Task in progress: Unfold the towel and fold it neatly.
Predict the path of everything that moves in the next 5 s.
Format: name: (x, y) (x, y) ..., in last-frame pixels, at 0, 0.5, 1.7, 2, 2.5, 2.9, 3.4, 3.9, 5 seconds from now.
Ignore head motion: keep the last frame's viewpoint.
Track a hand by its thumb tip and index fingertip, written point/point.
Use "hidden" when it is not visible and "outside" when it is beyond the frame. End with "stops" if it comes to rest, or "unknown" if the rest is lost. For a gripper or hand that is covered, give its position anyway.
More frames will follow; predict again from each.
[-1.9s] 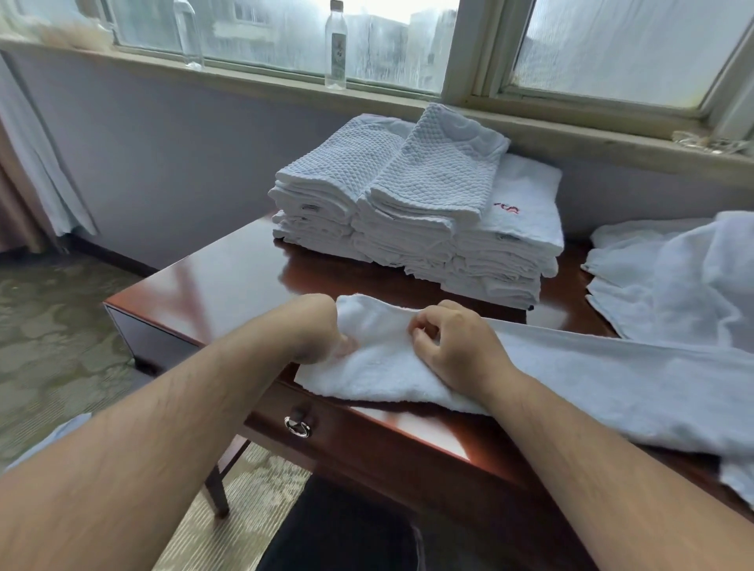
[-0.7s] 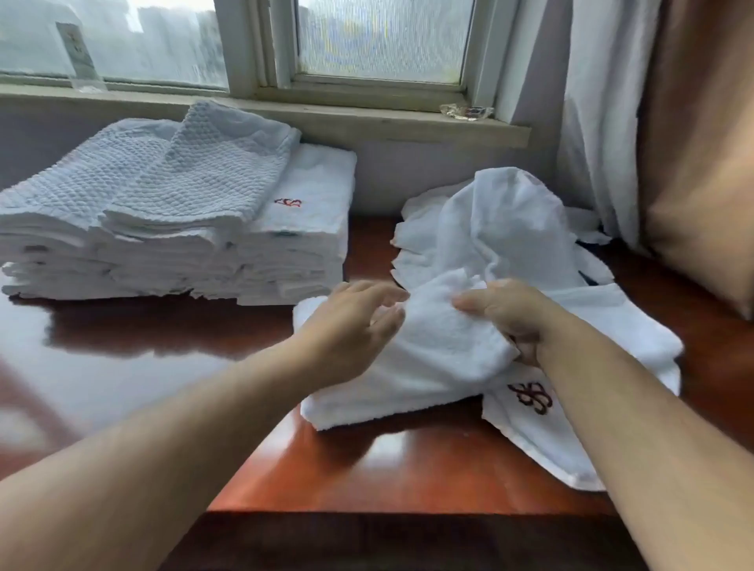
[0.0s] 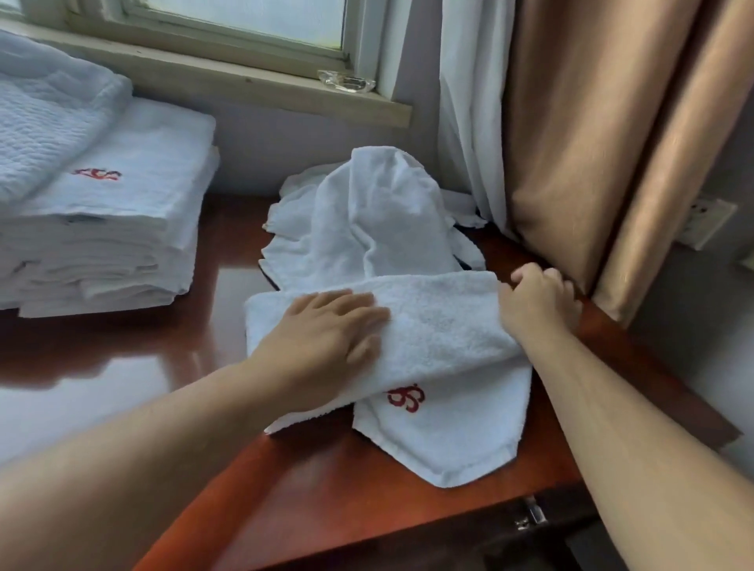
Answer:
white towel with red flower logo: (406, 330) (361, 340) outside outside (102, 59) (174, 181) (167, 187) (180, 195) (124, 154)
left hand: (374, 332)/(390, 303) (287, 334)/(268, 324) outside outside (33, 77)/(59, 95) (82, 127)/(82, 122) (66, 138)/(83, 131) (76, 146)/(84, 130) (311, 333)/(309, 293)
right hand: (508, 283)/(512, 281) (383, 303)/(381, 304) outside outside outside (174, 131)/(200, 156) (157, 99)/(171, 92) (150, 106)/(170, 116) (386, 269)/(380, 291)

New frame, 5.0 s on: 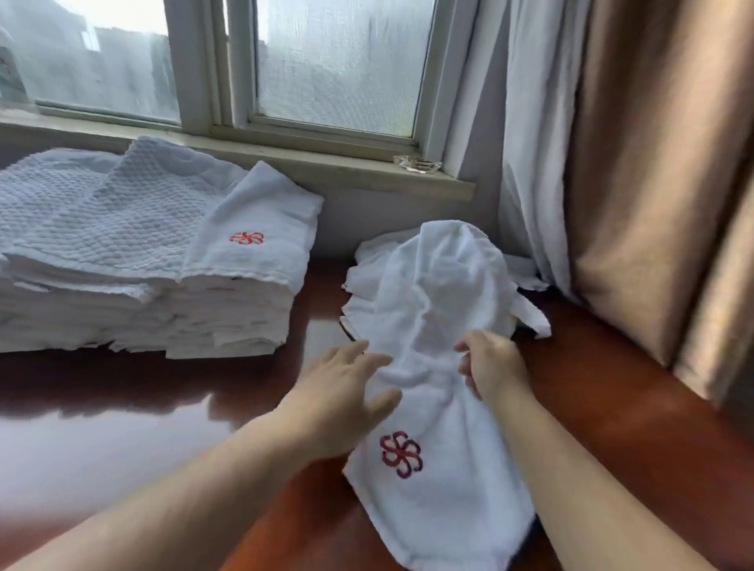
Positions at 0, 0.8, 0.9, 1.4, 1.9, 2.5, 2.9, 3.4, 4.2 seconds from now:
white towel with red flower logo: (438, 383) (438, 383) (425, 384) (446, 384) (432, 383) (428, 393) (421, 395) (411, 403) (409, 406)
left hand: (398, 390)/(394, 352) (360, 344)/(359, 351) (359, 338)/(361, 337) (376, 362)/(375, 356) (351, 329)/(361, 323) (358, 341)/(372, 330) (344, 353)/(374, 339) (355, 329)/(373, 343) (339, 310)/(356, 311)
right hand: (462, 334)/(457, 354) (427, 311)/(444, 303) (422, 323)/(434, 326) (455, 321)/(482, 317) (444, 300)/(416, 294) (429, 293)/(411, 306) (436, 320)/(422, 316) (417, 293)/(394, 315) (435, 296)/(425, 301)

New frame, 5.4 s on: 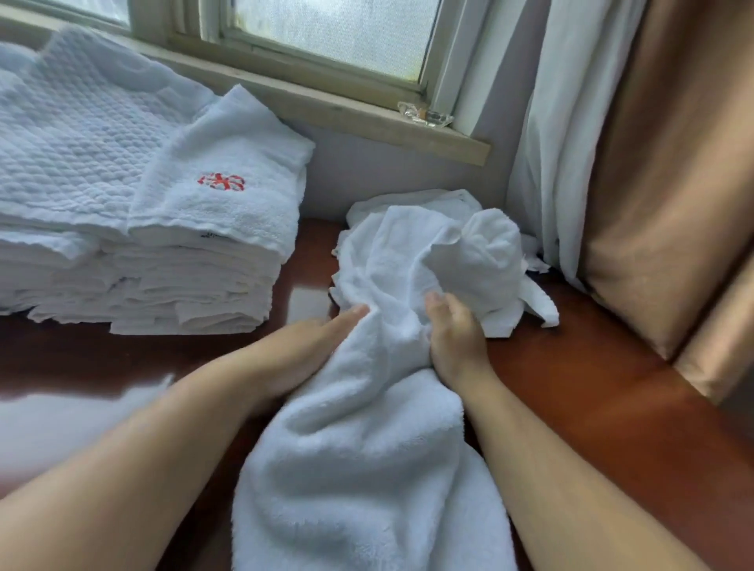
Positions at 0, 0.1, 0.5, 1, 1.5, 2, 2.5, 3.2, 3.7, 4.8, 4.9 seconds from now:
white towel with red flower logo: (377, 400) (379, 407) (376, 427) (389, 450) (391, 452) (322, 432) (280, 500) (252, 485) (124, 544) (189, 560) (186, 547)
left hand: (372, 299)/(374, 338) (388, 320)/(376, 353) (364, 286)/(331, 215) (351, 242)/(328, 140) (326, 311)/(302, 242) (270, 211)/(367, 242) (271, 251)/(290, 301) (143, 372)/(181, 404) (62, 391)/(99, 346) (169, 491)/(215, 403) (179, 482)/(209, 395)
right hand: (432, 289)/(424, 320) (421, 296)/(414, 326) (466, 284)/(467, 301) (500, 179)/(478, 177) (451, 190)/(454, 176) (361, 0)/(324, 50) (315, 393)/(329, 401) (264, 301)/(271, 306) (179, 377)/(168, 415) (359, 384)/(375, 371) (369, 388)/(417, 382)

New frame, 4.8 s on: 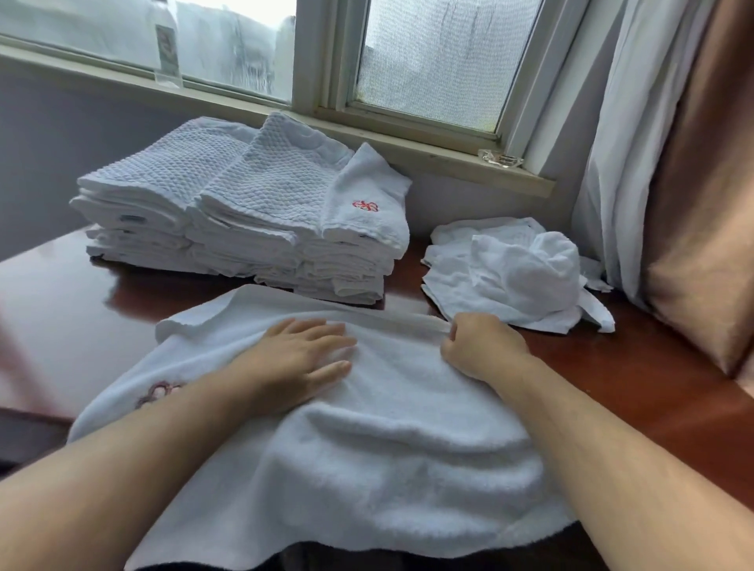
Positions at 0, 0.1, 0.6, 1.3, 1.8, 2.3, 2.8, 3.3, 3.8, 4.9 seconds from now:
white towel with red flower logo: (342, 424) (337, 420) (338, 420) (333, 413) (333, 408) (334, 411) (372, 410) (383, 406) (393, 412) (387, 403)
left hand: (349, 365)/(359, 337) (346, 371)/(353, 335) (432, 369)/(421, 337) (430, 372)/(419, 340) (421, 370)/(411, 334) (433, 370)/(432, 345) (424, 332)/(414, 324) (435, 332)/(421, 311) (435, 335)/(419, 311) (410, 311)/(417, 308)
right hand: (445, 341)/(455, 337) (451, 346)/(485, 349) (474, 336)/(459, 368) (484, 356)/(495, 365) (551, 296)/(556, 306) (510, 337)/(492, 335) (509, 343)/(518, 356) (511, 320)/(548, 339) (487, 326)/(516, 363) (509, 293)/(512, 308)

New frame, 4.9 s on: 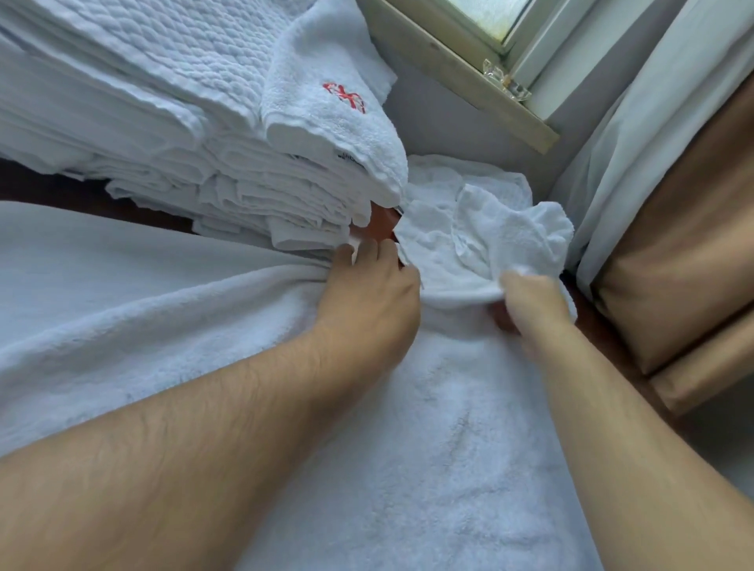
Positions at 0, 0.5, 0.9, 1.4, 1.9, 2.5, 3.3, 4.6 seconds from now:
white towel with red flower logo: (330, 406) (311, 407) (323, 428) (334, 436) (341, 476) (342, 472) (372, 460) (312, 469)
left hand: (389, 290)/(399, 287) (434, 306)/(458, 291) (468, 359)/(456, 358) (454, 395)/(469, 389) (484, 441)/(479, 431) (466, 445)/(459, 436) (452, 380)/(451, 345) outside
right hand: (505, 276)/(503, 296) (563, 333)/(566, 322) (587, 360)/(570, 349) (618, 386)/(595, 406) (655, 413)/(640, 431) (566, 363)/(549, 352) (520, 324)/(501, 314) (111, 412)/(167, 401)

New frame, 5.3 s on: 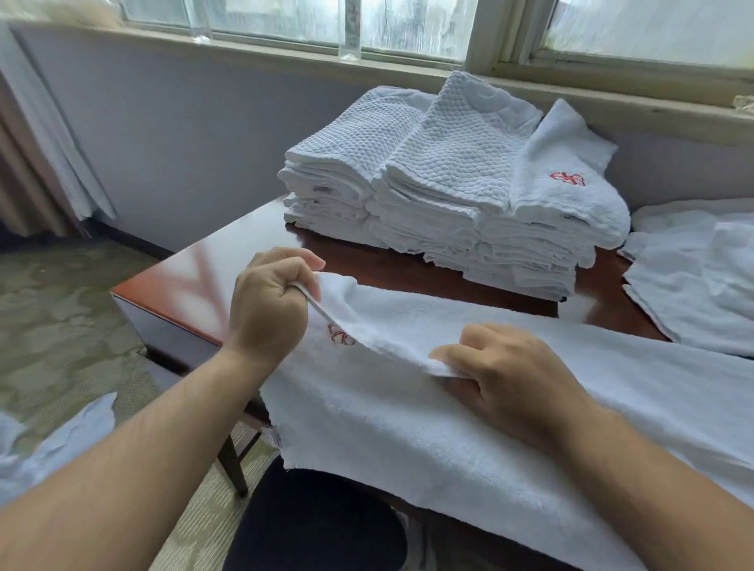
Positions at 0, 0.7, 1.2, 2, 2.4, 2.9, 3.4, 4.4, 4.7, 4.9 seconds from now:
white towel with red flower logo: (542, 406) (525, 398) (522, 396) (509, 409) (512, 410) (503, 409) (511, 402) (530, 403) (533, 397) (517, 397)
left hand: (287, 290)/(318, 300) (312, 280)/(314, 272) (323, 278)/(319, 274) (377, 359)/(375, 300) (292, 328)/(335, 333) (388, 318)/(368, 277) (485, 335)/(486, 292) (744, 457)/(738, 403) (746, 469)/(740, 400) outside
right hand: (439, 366)/(446, 363) (416, 372)/(385, 342) (421, 369)/(386, 341) (434, 338)/(412, 332) (415, 357)/(411, 313) (473, 334)/(482, 298) (538, 337)/(534, 322) outside outside outside

